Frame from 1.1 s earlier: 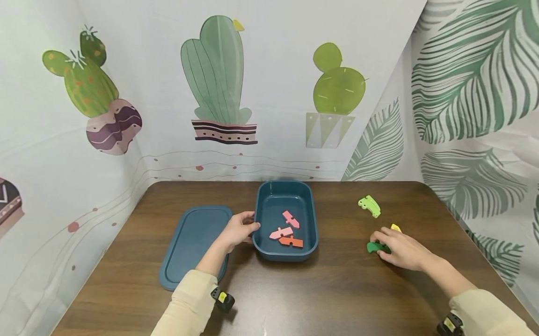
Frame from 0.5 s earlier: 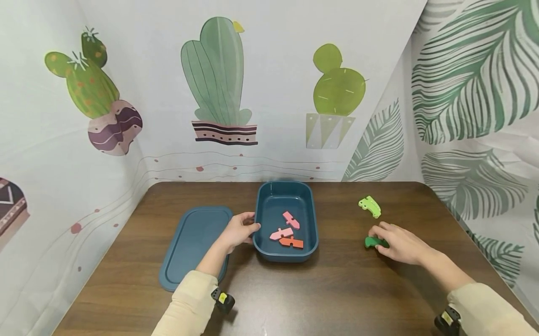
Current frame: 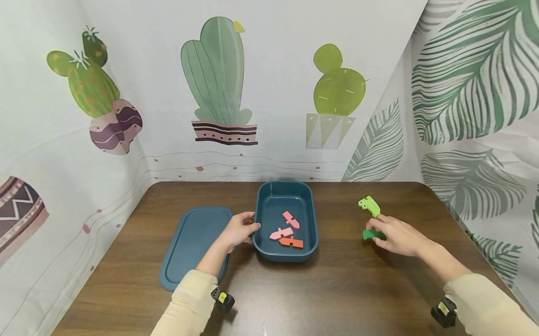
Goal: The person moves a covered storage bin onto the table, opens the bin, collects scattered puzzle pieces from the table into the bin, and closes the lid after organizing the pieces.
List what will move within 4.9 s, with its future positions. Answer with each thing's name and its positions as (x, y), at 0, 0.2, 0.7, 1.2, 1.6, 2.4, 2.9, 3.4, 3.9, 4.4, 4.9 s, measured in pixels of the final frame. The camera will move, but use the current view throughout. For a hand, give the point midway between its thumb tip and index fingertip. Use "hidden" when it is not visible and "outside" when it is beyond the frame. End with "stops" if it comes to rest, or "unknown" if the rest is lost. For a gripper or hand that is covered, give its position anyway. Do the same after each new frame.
dark green puzzle piece: (371, 234) (370, 232) (367, 224) (363, 219) (358, 216) (340, 210) (327, 205) (317, 202) (306, 201) (297, 204) (287, 207)
right hand: (374, 238) (373, 235) (370, 228) (366, 222) (361, 218) (343, 212) (330, 208) (319, 204) (308, 204) (299, 207) (290, 209)

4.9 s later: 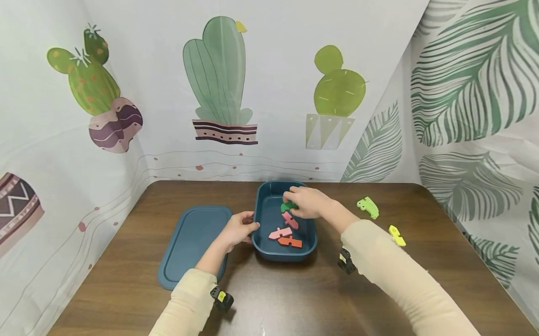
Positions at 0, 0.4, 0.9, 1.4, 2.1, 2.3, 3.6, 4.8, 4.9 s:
dark green puzzle piece: (287, 206) (281, 209) (277, 211) (275, 214) (274, 223) stops
right hand: (290, 209) (284, 211) (279, 214) (277, 217) (274, 215) (273, 215) (295, 211) (339, 210) (342, 211)

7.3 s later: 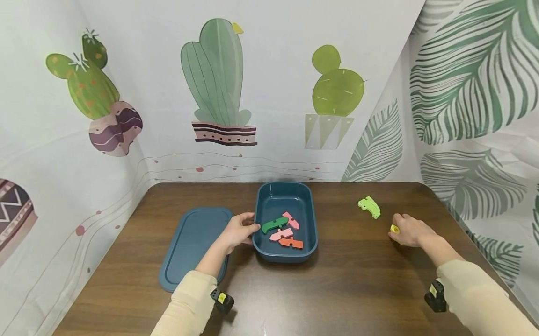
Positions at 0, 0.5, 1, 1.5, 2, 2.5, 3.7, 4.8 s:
yellow puzzle piece: (395, 230) (394, 230) (393, 230) (393, 228) (392, 224) (387, 220) (368, 210) (351, 201)
right hand: (396, 232) (397, 231) (395, 233) (394, 232) (393, 227) (389, 223) (371, 212) (353, 201)

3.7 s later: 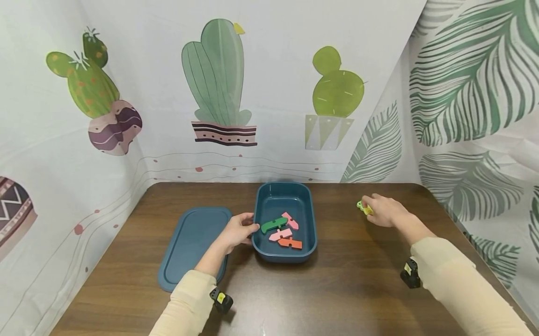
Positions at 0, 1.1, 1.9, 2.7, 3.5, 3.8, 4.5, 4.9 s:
yellow puzzle piece: (368, 211) (351, 201) (335, 200) (318, 199) (305, 199) (302, 198) (295, 197) (292, 198)
right hand: (370, 213) (352, 202) (336, 202) (319, 201) (304, 201) (301, 200) (294, 199) (292, 200)

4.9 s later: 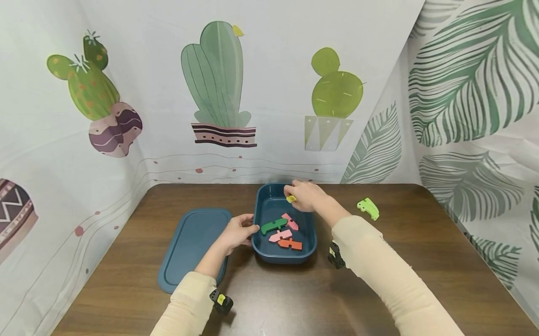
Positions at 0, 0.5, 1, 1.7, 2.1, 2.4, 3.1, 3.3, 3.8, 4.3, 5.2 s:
yellow puzzle piece: (291, 199) (291, 203) (289, 205) (295, 215) stops
right hand: (292, 201) (290, 206) (289, 208) (286, 207) (290, 206) (295, 206) (315, 201) (321, 200) (340, 203) (351, 203) (361, 206)

